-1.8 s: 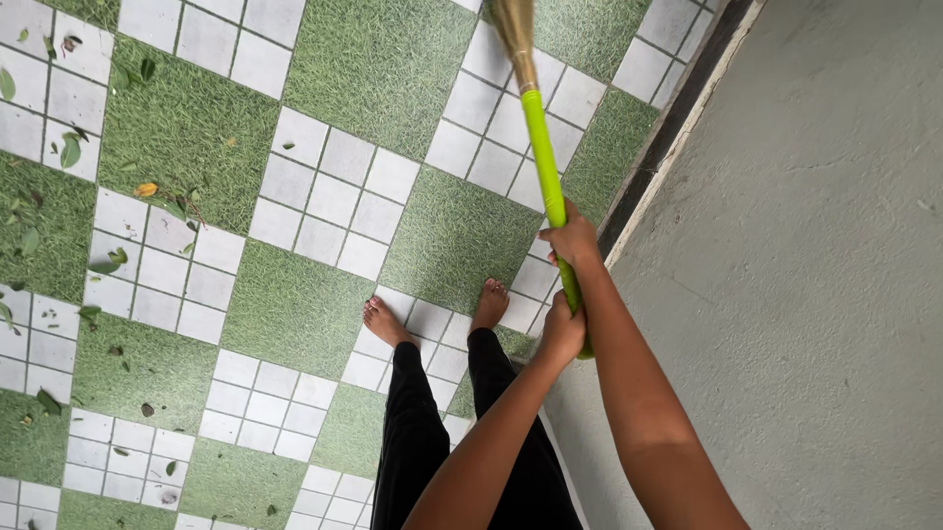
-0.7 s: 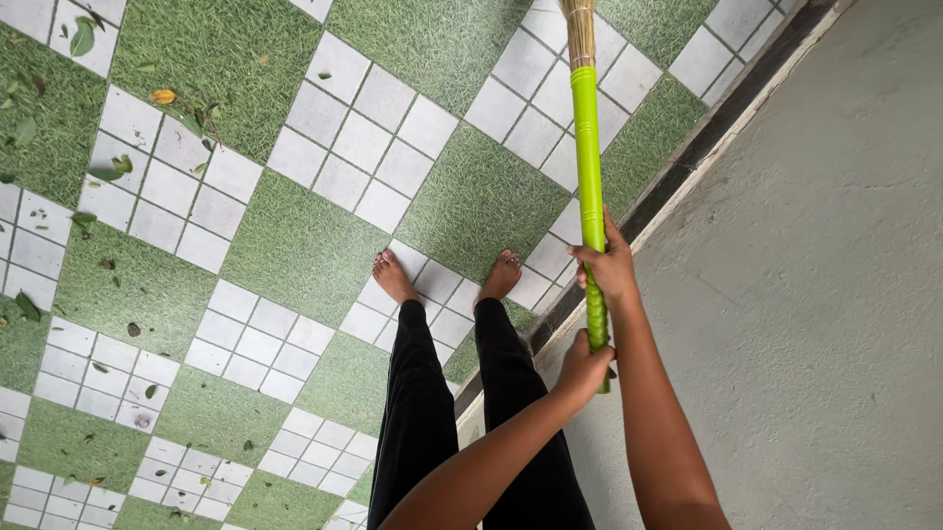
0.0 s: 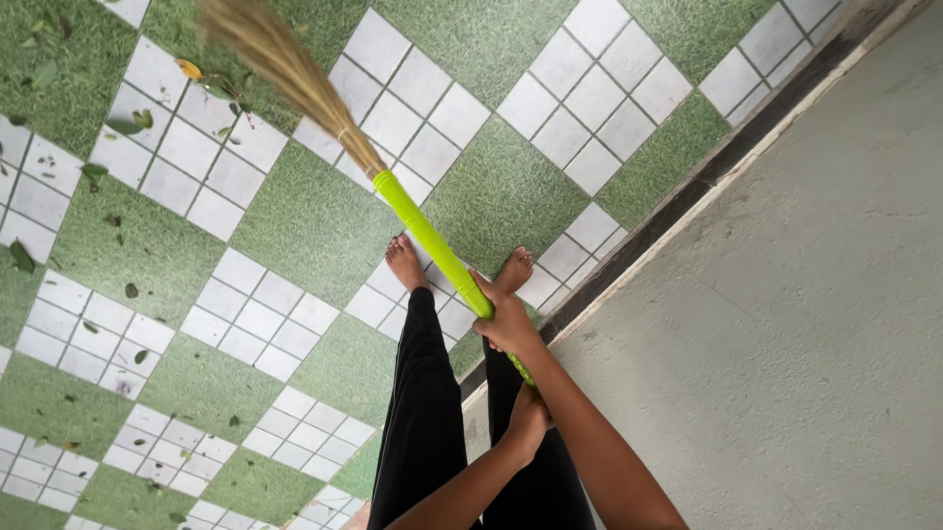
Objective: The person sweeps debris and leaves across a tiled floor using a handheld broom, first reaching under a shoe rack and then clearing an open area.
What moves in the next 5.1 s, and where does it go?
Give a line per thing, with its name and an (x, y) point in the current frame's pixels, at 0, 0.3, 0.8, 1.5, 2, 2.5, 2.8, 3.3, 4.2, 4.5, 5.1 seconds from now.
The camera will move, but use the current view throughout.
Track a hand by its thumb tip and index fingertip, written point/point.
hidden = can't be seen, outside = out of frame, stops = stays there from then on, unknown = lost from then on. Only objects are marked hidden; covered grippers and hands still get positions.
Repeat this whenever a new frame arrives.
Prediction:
grass broom with lime green handle: (395, 194) (462, 197) (259, 231) (332, 156) outside outside outside outside (245, 177) (324, 67) (305, 137)
left hand: (557, 400)/(558, 379) (558, 417)/(558, 400) (457, 367)/(452, 334) (520, 396)/(507, 355) (627, 228)/(623, 206) (699, 221)/(684, 201) (675, 168)/(656, 154) (591, 210)/(562, 210) (484, 287)/(463, 289) (546, 319)/(518, 303) (485, 318)/(472, 315)
right hand: (479, 327)/(474, 272) (499, 329)/(508, 276) (378, 312)/(356, 264) (422, 309)/(414, 242) (599, 105)/(640, 48) (624, 124)/(641, 65) (635, 55)/(671, 4) (485, 153)/(481, 87) (373, 267)/(352, 209) (431, 240)/(436, 171) (397, 275)/(405, 214)

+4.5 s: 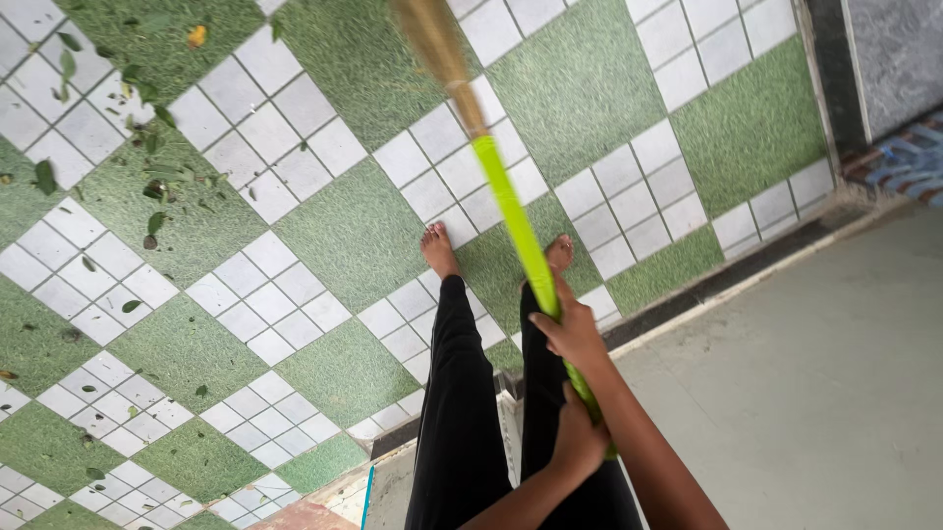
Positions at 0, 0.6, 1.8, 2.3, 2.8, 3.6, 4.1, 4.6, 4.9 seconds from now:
grass broom with lime green handle: (491, 159) (449, 202) (413, 163) (686, 217) (534, 83) outside outside outside outside
left hand: (614, 409)/(587, 386) (567, 395)/(551, 386) (494, 387)/(492, 375) (574, 397)/(570, 390) (537, 283)/(539, 278) (764, 158)/(744, 169) (723, 197)/(712, 194) (758, 66)/(738, 89) (645, 131)/(631, 143)
right hand: (536, 320)/(553, 267) (489, 332)/(502, 281) (432, 310)/(448, 254) (594, 304)/(618, 296) (508, 213)/(534, 171) (735, 62)/(766, 29) (641, 120)/(632, 60) outside (555, 77)/(545, 5)

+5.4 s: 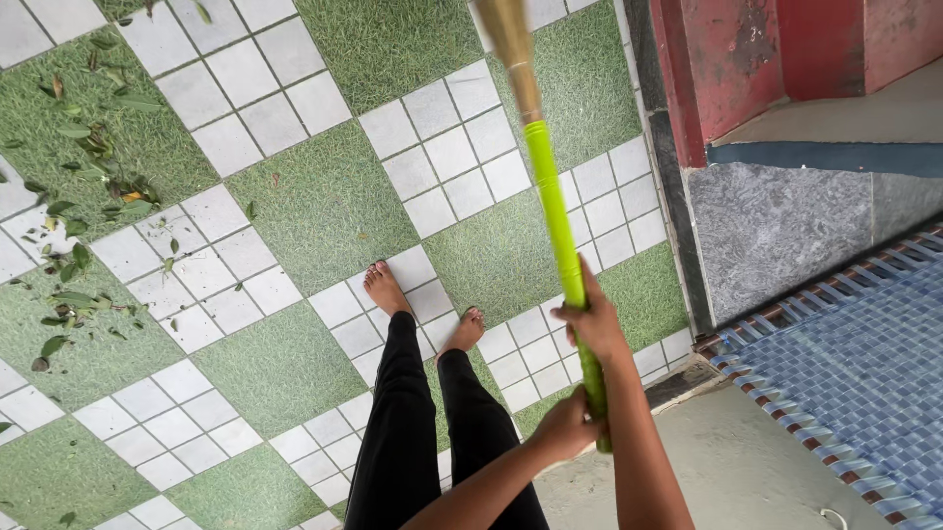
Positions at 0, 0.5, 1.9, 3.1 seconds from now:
grass broom with lime green handle: (541, 144) (470, 130) (387, 54) (230, 0)
left hand: (608, 422)/(594, 399) (527, 327)/(518, 331) (531, 326)/(503, 314) (209, 259)/(212, 228)
right hand: (555, 316)/(583, 257) (491, 256)/(508, 200) (448, 233)/(455, 172) (472, 218)/(478, 194)

